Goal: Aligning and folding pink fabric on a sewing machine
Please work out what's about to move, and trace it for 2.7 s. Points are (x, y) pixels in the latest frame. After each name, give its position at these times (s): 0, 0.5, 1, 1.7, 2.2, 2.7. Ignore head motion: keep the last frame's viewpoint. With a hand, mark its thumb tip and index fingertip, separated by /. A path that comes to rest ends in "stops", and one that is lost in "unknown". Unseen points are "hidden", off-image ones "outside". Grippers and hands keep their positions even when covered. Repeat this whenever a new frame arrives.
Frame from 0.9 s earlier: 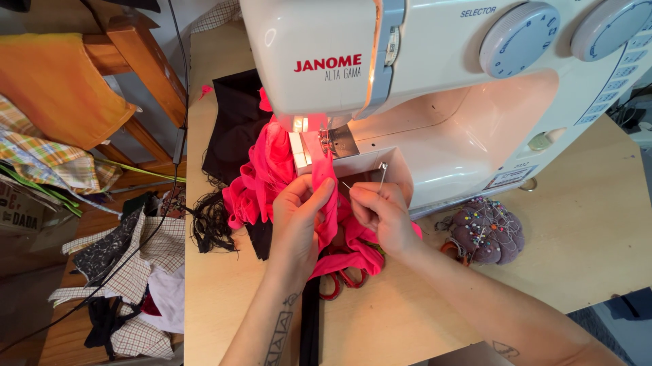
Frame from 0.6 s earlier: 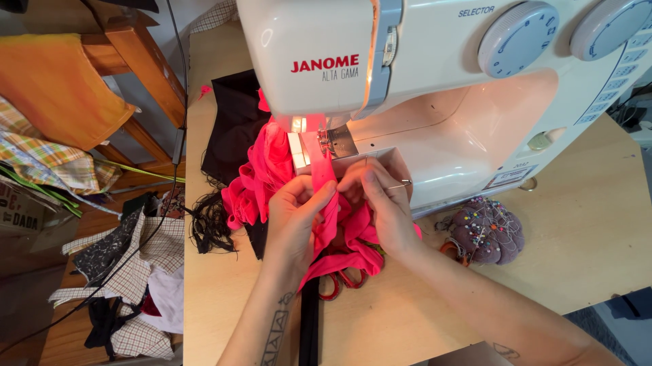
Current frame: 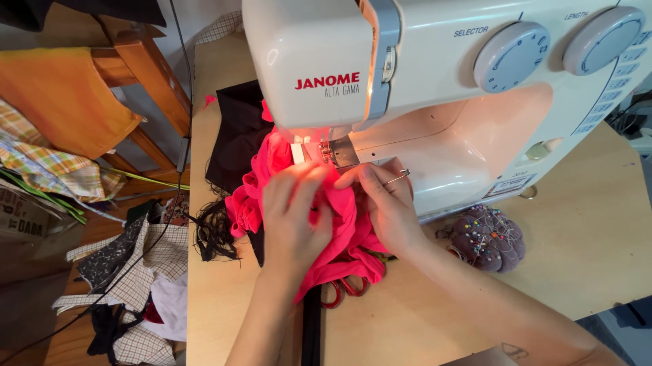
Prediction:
silver safety pin: (396, 178) (397, 177) (376, 201) (373, 211) (374, 204) (376, 204)
left hand: (319, 200)/(327, 173) (320, 169)/(326, 170) (314, 179)/(330, 172) (329, 173)/(324, 174) stops
right hand: (368, 168)/(345, 182) (369, 160)/(350, 187) (348, 185)/(331, 209) (348, 192)/(330, 211) (349, 188)/(332, 206) (350, 189)/(333, 204)

